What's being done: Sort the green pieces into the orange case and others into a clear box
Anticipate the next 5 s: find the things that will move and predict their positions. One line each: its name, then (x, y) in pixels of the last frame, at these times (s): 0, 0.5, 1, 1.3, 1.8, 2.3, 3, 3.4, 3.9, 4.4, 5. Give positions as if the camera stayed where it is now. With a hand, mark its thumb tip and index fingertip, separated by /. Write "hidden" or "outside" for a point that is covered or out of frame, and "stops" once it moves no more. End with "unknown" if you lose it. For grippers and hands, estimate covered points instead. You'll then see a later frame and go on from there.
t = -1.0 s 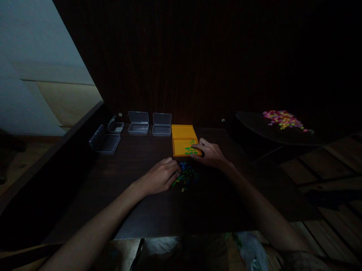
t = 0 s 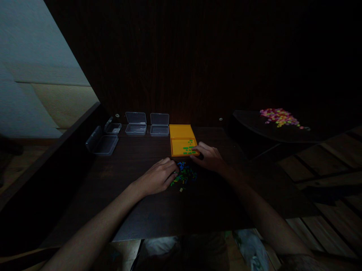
small green piece: hidden hidden (178, 165) (178, 167) (193, 144) (193, 145) (193, 145) (194, 147) (193, 149) hidden hidden
left hand: (177, 174)/(178, 176) (177, 173)/(177, 175) (179, 165)/(176, 165) (182, 169)/(175, 165) (175, 160)/(174, 159) (173, 159)/(172, 159) stops
right hand: (191, 156)/(193, 151) (192, 156)/(194, 153) (180, 170)/(177, 165) (182, 169)/(178, 166) (194, 146)/(192, 146) (194, 145)/(192, 146) (194, 146)/(191, 146) (196, 148)/(193, 150) (196, 150)/(193, 151) (193, 150)/(188, 151) (196, 145)/(190, 146)

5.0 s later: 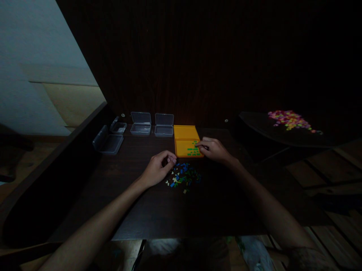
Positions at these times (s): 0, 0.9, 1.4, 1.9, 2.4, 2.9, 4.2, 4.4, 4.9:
small green piece: hidden hidden hidden hidden hidden (187, 172) (187, 158) (196, 145) (192, 146)
left hand: (176, 160)/(176, 161) (175, 161)/(176, 161) (175, 161)/(176, 162) (180, 172)/(181, 172) (183, 177)/(185, 177) (181, 175)/(185, 174) (184, 165)/(183, 168) stops
right hand: (200, 147)/(195, 147) (201, 145)/(195, 143) (201, 148)/(196, 148) (194, 169)/(191, 169) (191, 173)/(188, 171) (189, 173)/(189, 172) (190, 160)/(188, 159) (198, 146)/(196, 146) (194, 146)/(192, 146)

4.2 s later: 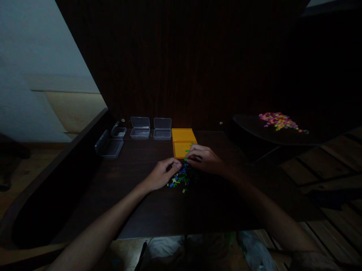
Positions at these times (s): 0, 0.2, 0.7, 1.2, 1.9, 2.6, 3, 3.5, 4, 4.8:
small green piece: (185, 159) (193, 147) (190, 148) (190, 147) hidden hidden hidden hidden hidden hidden
small green piece: hidden hidden hidden hidden hidden (183, 170) (188, 156) (188, 145) (193, 143) hidden
left hand: (182, 165)/(181, 169) (180, 165)/(180, 168) (180, 165)/(181, 169) (179, 169)/(181, 170) (179, 179)/(182, 178) (180, 178)/(182, 180) (180, 179)/(183, 180) (181, 179)/(182, 181) (180, 177)/(181, 180) (181, 169)/(180, 171)
right hand: (187, 161)/(185, 160) (195, 148)/(193, 147) (192, 148)/(190, 148) (195, 150)/(189, 150) (188, 175)/(187, 175) (185, 174)/(184, 174) (189, 157)/(188, 158) (190, 144)/(188, 147) (196, 142)/(192, 143) (185, 172)/(184, 172)

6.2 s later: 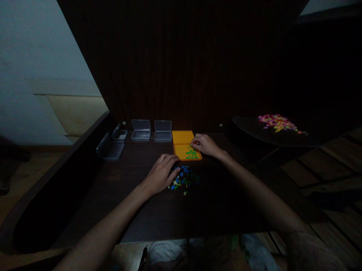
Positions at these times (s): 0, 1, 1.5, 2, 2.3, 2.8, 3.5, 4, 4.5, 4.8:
small green piece: hidden hidden hidden hidden hidden (184, 177) (188, 163) (187, 149) (188, 149) hidden
left hand: (180, 169)/(182, 161) (180, 172)/(182, 164) (178, 170)/(183, 166) (181, 182)/(187, 182) (180, 180)/(185, 182) (179, 178)/(182, 180) (179, 178)/(182, 179) (179, 179)/(182, 180) (179, 178)/(182, 180) (176, 176)/(182, 176)
right hand: (193, 144)/(192, 146) (194, 146)/(189, 146) (194, 147)/(189, 147) (196, 148)/(190, 148) (194, 161)/(188, 163) (187, 180)/(183, 182) (191, 164)/(189, 165) (190, 149)/(187, 151) (194, 149)/(188, 150) (196, 153)/(191, 155)

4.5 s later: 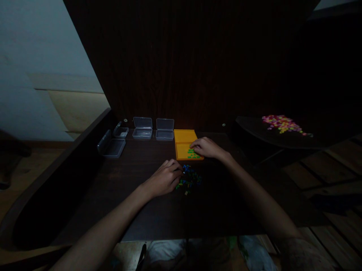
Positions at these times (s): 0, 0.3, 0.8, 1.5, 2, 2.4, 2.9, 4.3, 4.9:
small green piece: hidden hidden hidden hidden hidden (187, 175) (188, 176) (189, 153) (190, 153)
right hand: (195, 148)/(189, 149) (198, 152)/(192, 154) (193, 178)/(190, 178) (191, 177)/(188, 176) (190, 177)/(189, 179) (190, 178)/(186, 177) (190, 178)/(188, 178) (192, 154)/(188, 155) (194, 154)/(188, 156)

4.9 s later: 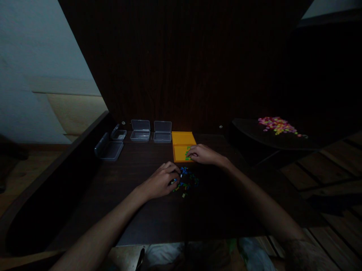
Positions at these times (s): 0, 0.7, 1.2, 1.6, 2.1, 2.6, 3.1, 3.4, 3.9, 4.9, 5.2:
small green piece: hidden hidden hidden (191, 177) (190, 177) (185, 156) (184, 155) (185, 157) hidden hidden hidden
right hand: (192, 156)/(186, 158) (195, 178)/(191, 177) (193, 178)/(190, 177) (195, 180)/(192, 178) (193, 180)/(190, 179) (188, 156)/(186, 157) (188, 154)/(184, 156) (189, 155)/(182, 157) (201, 165)/(195, 168) (196, 175)/(192, 175) (195, 173)/(193, 174)

